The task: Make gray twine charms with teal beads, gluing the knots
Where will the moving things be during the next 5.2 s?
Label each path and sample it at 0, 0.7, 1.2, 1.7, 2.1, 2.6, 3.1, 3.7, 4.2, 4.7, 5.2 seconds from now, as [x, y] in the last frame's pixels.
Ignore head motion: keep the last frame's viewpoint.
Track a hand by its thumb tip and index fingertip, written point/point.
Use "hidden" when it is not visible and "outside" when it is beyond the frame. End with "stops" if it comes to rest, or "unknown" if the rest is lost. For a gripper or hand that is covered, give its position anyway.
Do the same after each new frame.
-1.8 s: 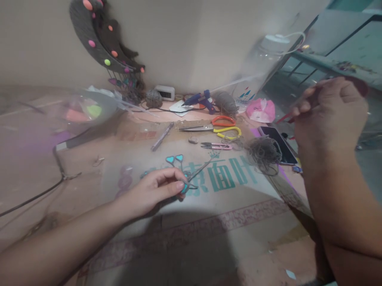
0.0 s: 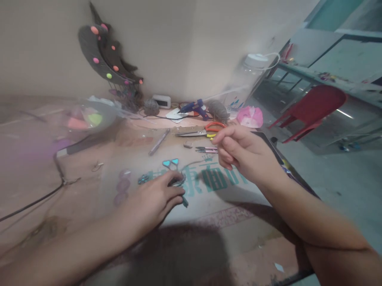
gray twine charm with teal bead: [181, 184] [196, 193] [195, 195] [184, 196] [187, 197] [189, 194] [154, 157] [201, 186] [158, 190] [167, 189] [169, 180]
left hand: [182, 197]/[184, 201] [214, 189]/[204, 185] [194, 199]/[189, 194] [197, 198]/[189, 182] [184, 180]/[186, 177] [193, 201]/[190, 195] [154, 153]/[155, 152] [211, 187]/[203, 192] [162, 188]/[160, 194] [175, 183]/[170, 188] [173, 175]/[172, 180]
right hand: [222, 138]/[216, 144] [224, 140]/[215, 147] [208, 192]/[197, 174] [192, 213]/[184, 200] [238, 213]/[240, 225] [226, 200]/[218, 200] [198, 162]/[196, 165] [196, 152]/[193, 164] [220, 160]/[210, 153] [177, 194]/[168, 179] [192, 177]/[193, 184]

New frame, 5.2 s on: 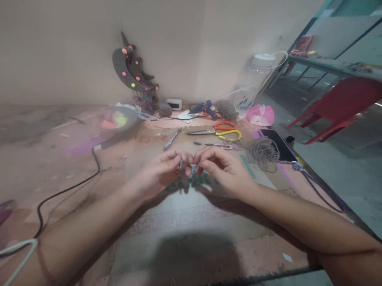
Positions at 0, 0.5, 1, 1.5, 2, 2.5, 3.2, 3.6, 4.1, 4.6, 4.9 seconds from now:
gray twine charm with teal bead: [181, 163] [169, 146] [168, 145] [158, 137] [169, 145] [175, 152] stops
blue hot glue gun: [203, 108] [203, 108] [203, 108] [203, 108] [203, 108] [203, 108] [220, 94] [213, 134] [206, 146] [205, 147] [203, 147]
left hand: [185, 157]/[184, 165] [171, 139]/[172, 145] [172, 138]/[173, 143] [160, 131]/[160, 136] [171, 140]/[169, 146] [177, 147]/[173, 150] [178, 153]/[177, 153] [178, 153]/[177, 154] [178, 155]/[177, 157] stops
right hand: [200, 162]/[201, 169] [208, 150]/[213, 159] [206, 158]/[199, 154] [227, 159]/[243, 177] [218, 169]/[222, 175] [209, 115]/[211, 107] [215, 106]/[218, 110] [206, 145]/[208, 148] [204, 157]/[209, 161] stops

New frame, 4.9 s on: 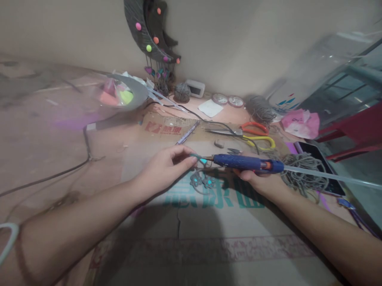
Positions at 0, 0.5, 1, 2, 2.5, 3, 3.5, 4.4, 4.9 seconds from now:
gray twine charm with teal bead: [196, 156] [196, 157] [196, 157] [196, 157] [196, 156] [195, 158] [193, 150] [194, 154] [203, 167]
blue hot glue gun: [248, 164] [247, 164] [248, 164] [247, 165] [283, 144] [250, 92] [233, 101] stops
left hand: [197, 159]/[196, 161] [197, 159]/[196, 162] [197, 159]/[196, 162] [197, 160]/[196, 163] [198, 159]/[196, 162] [196, 156]/[197, 161] [195, 149]/[191, 153] [196, 151]/[191, 153] [202, 165]/[199, 170]
right hand: [240, 176]/[238, 174] [239, 175]/[237, 174] [239, 176]/[238, 175] [235, 174]/[239, 175] [277, 152]/[246, 159] [246, 102]/[247, 104] [229, 112]/[234, 110] [220, 189]/[221, 192] [228, 165]/[223, 165]

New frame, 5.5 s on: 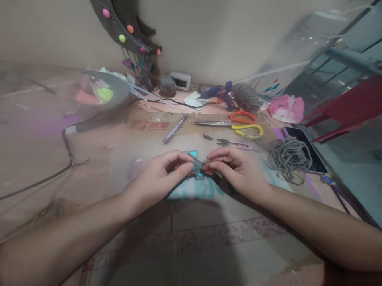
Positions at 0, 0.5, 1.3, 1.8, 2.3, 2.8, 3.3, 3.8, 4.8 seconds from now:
gray twine charm with teal bead: [197, 164] [198, 168] [199, 172] [200, 173] [200, 174] [200, 173] [199, 174] [197, 174] [201, 173]
left hand: [194, 165]/[195, 166] [194, 166]/[195, 169] [195, 169]/[196, 172] [198, 175]/[198, 173] [197, 172]/[197, 176] [198, 174]/[196, 178] [201, 178]/[200, 178] [202, 179]/[198, 174] [197, 175]/[197, 181]
right hand: [209, 164]/[205, 160] [208, 173]/[203, 173] [208, 177]/[205, 180] [208, 177]/[204, 181] [212, 178]/[200, 184] [211, 178]/[202, 183] [203, 179]/[202, 167] [202, 177]/[198, 171] [209, 175]/[203, 175]

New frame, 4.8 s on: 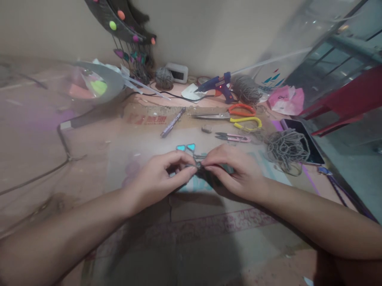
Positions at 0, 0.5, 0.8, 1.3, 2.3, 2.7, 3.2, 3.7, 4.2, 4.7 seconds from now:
left hand: [195, 168]/[194, 173] [196, 166]/[195, 168] [195, 166]/[195, 169] [196, 168]/[195, 170] [194, 172]/[195, 176] [193, 173]/[195, 178] [194, 167]/[196, 172] [195, 165]/[198, 166] stops
right hand: [206, 167]/[200, 167] [209, 167]/[200, 169] [203, 167]/[200, 167] [208, 169]/[200, 173] [208, 172]/[199, 176] [203, 172]/[204, 170] [210, 157]/[209, 149] [214, 162]/[206, 160] [210, 169]/[197, 164] [209, 167]/[201, 163]

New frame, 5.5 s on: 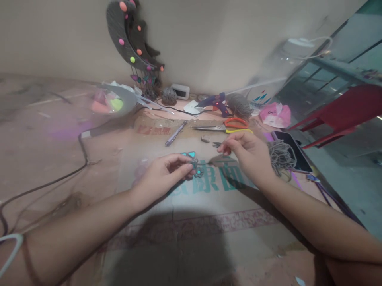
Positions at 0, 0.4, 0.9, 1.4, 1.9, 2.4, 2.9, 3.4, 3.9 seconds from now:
gray twine charm with teal bead: [195, 164] [197, 167] [198, 172] [195, 170] [197, 175] [197, 172] [197, 171] [196, 170] [200, 178]
left hand: [194, 165]/[192, 166] [191, 171]/[193, 170] [193, 175]/[196, 176] [194, 174]/[195, 165] [193, 176]/[196, 174] [196, 172]/[194, 166] [190, 166]/[185, 171] [188, 163]/[183, 172] [198, 177]/[197, 175]
right hand: [226, 139]/[227, 144] [213, 160]/[208, 156] [197, 177]/[196, 171] [197, 176]/[196, 175] [196, 178]/[196, 178] [197, 176]/[197, 178] [198, 174]/[198, 176] [201, 173]/[200, 176] [201, 172]/[198, 175]

